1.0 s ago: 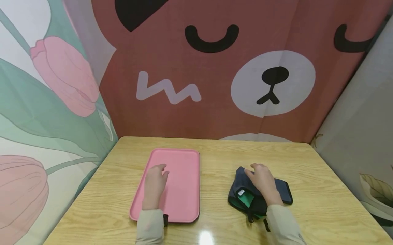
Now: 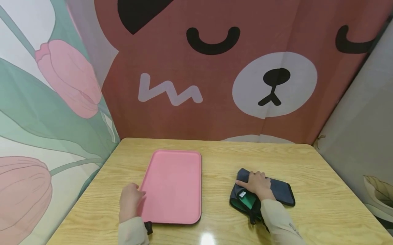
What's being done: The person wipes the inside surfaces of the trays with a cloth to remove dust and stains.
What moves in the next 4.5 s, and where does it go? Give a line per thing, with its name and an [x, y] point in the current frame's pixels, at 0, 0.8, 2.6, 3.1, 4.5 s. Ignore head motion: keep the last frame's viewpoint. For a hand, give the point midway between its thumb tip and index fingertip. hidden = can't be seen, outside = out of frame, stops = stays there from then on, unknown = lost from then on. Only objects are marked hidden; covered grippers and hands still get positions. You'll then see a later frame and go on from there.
pink plastic tray: [171, 185] [171, 185] hidden [173, 183] [197, 171]
left hand: [142, 193] [138, 202] unknown
right hand: [246, 179] [246, 185] [261, 166] [260, 166] [255, 161]

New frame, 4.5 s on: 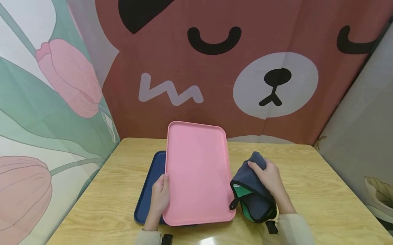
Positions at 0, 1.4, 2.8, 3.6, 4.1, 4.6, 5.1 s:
pink plastic tray: [198, 171] [220, 177] [241, 191] [247, 193] [247, 192] [245, 192] [240, 190]
dark gray and green cloth: [253, 189] [238, 180] [236, 178] [239, 177] [241, 177] [245, 175] [248, 177]
left hand: [170, 179] [195, 185] [214, 198] [219, 200] [219, 200] [218, 200] [215, 200]
right hand: [256, 162] [241, 154] [236, 144] [236, 142] [239, 142] [246, 142] [251, 145]

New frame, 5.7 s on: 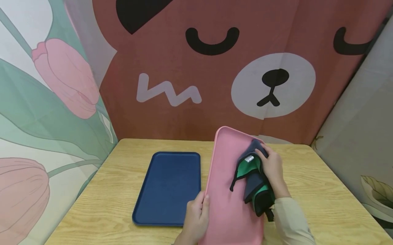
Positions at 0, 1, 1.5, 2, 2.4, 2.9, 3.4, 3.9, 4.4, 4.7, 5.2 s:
dark gray and green cloth: [255, 177] [252, 179] [246, 180] [241, 182] [236, 183] [235, 185] [236, 185] [237, 186] [239, 185] [242, 185] [249, 185]
right hand: [260, 147] [257, 149] [250, 149] [240, 149] [231, 150] [223, 153] [222, 154] [225, 154] [231, 152] [236, 151] [246, 151]

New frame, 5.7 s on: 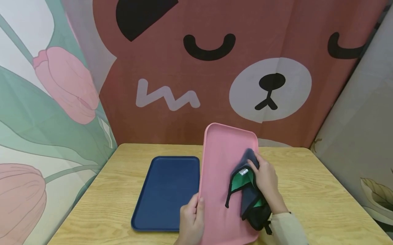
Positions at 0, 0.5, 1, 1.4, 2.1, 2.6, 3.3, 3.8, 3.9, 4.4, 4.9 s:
dark gray and green cloth: [252, 189] [251, 188] [248, 190] [241, 192] [234, 195] [228, 198] [226, 202] [226, 202] [227, 201] [229, 202] [232, 201]
left hand: [206, 198] [206, 197] [204, 196] [202, 196] [199, 196] [199, 199] [199, 198] [198, 198] [198, 198] [199, 198] [194, 200]
right hand: [253, 156] [253, 156] [249, 157] [240, 159] [223, 164] [213, 170] [201, 178] [201, 179] [201, 179] [205, 178] [211, 173]

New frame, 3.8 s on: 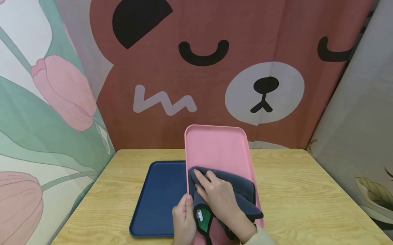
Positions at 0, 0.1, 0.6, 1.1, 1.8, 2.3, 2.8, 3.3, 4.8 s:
pink plastic tray: [220, 185] [221, 185] [222, 185] [218, 183] [211, 180] [205, 176] stops
dark gray and green cloth: [223, 203] [223, 203] [225, 203] [229, 202] [238, 201] [243, 204] [243, 205] [241, 206] [230, 214]
left hand: [195, 200] [195, 200] [196, 200] [191, 202] [188, 200] [185, 196] stops
right hand: [197, 181] [198, 181] [201, 180] [208, 175] [222, 172] [232, 175] [232, 176] [230, 177] [213, 187]

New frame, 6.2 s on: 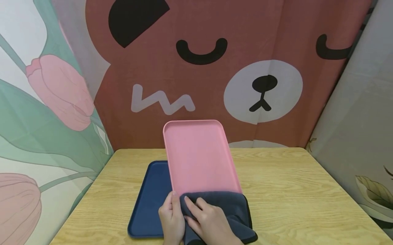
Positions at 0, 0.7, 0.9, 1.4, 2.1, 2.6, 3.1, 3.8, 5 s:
pink plastic tray: [202, 178] [202, 177] [202, 177] [202, 177] [202, 178] [201, 178] [198, 178] [195, 178] [191, 177]
dark gray and green cloth: [216, 223] [215, 222] [215, 222] [216, 222] [217, 222] [220, 222] [225, 221] [230, 220] [241, 218]
left hand: [180, 195] [179, 196] [179, 196] [178, 196] [176, 199] [177, 197] [175, 195] [174, 194] [171, 192]
right hand: [186, 210] [185, 211] [185, 212] [185, 214] [188, 215] [192, 213] [197, 209] [206, 203] [223, 195]

